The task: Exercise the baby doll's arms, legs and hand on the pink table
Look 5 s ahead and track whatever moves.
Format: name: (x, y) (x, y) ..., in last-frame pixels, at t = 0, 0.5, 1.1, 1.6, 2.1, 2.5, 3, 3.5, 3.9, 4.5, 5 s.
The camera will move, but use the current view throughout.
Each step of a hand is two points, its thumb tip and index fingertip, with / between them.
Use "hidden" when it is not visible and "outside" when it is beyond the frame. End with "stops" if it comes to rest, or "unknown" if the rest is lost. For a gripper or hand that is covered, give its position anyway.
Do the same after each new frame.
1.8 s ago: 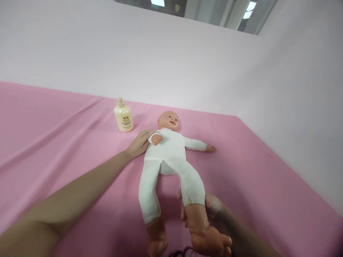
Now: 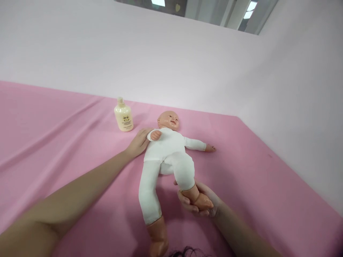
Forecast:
left hand: (151, 137)/(155, 131) (146, 132)/(146, 127) (149, 137)/(145, 126) (152, 141)/(159, 136) unknown
right hand: (187, 179)/(177, 187) (190, 188)/(166, 192) (199, 199)/(168, 193) (189, 174)/(181, 175) (190, 187)/(175, 193) (217, 241)/(160, 207) (215, 218)/(170, 183) (211, 165)/(197, 177) (205, 163)/(192, 175) (201, 165)/(186, 169) (202, 168)/(185, 172)

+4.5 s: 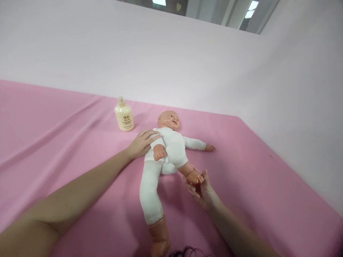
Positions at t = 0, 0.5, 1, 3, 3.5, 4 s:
left hand: (151, 142)/(161, 135) (152, 143)/(160, 134) (151, 136)/(155, 133) (151, 142)/(160, 134) (152, 140)/(157, 132) (151, 136)/(154, 132)
right hand: (203, 165)/(187, 168) (203, 168)/(186, 172) (197, 196)/(174, 201) unknown

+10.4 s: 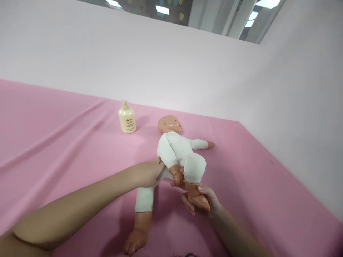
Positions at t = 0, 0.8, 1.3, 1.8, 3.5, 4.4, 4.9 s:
left hand: (157, 179)/(168, 159) (169, 180)/(182, 163) (159, 140)/(158, 133) (169, 159)/(176, 159) (154, 138)/(154, 128) (157, 140)/(154, 132) (158, 141)/(160, 134)
right hand: (197, 186)/(179, 181) (198, 185)/(178, 186) (199, 232)/(185, 232) (198, 170)/(187, 179) (204, 205)/(187, 224) (228, 245)/(175, 215) unknown

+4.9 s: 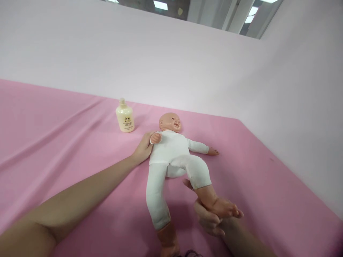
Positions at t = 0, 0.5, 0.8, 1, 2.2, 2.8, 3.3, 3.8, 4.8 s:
left hand: (155, 140)/(158, 132) (153, 143)/(164, 138) (153, 143)/(164, 139) (154, 144)/(165, 139) (150, 136)/(149, 130) (152, 137)/(154, 131) (158, 143)/(162, 136) (155, 143)/(164, 140) (153, 137)/(155, 132)

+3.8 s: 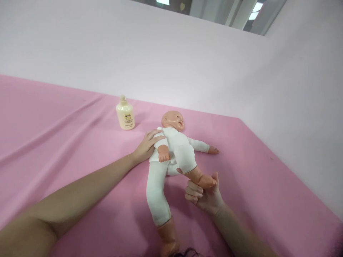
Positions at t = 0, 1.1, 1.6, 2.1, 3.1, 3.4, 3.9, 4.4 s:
left hand: (156, 141)/(165, 138) (154, 135)/(156, 130) (152, 135)/(153, 128) (156, 138)/(160, 132) (153, 134)/(155, 128) (150, 131)/(150, 125) (156, 138)/(160, 133) (155, 142)/(165, 140)
right hand: (215, 169)/(201, 187) (212, 206)/(179, 202) unknown

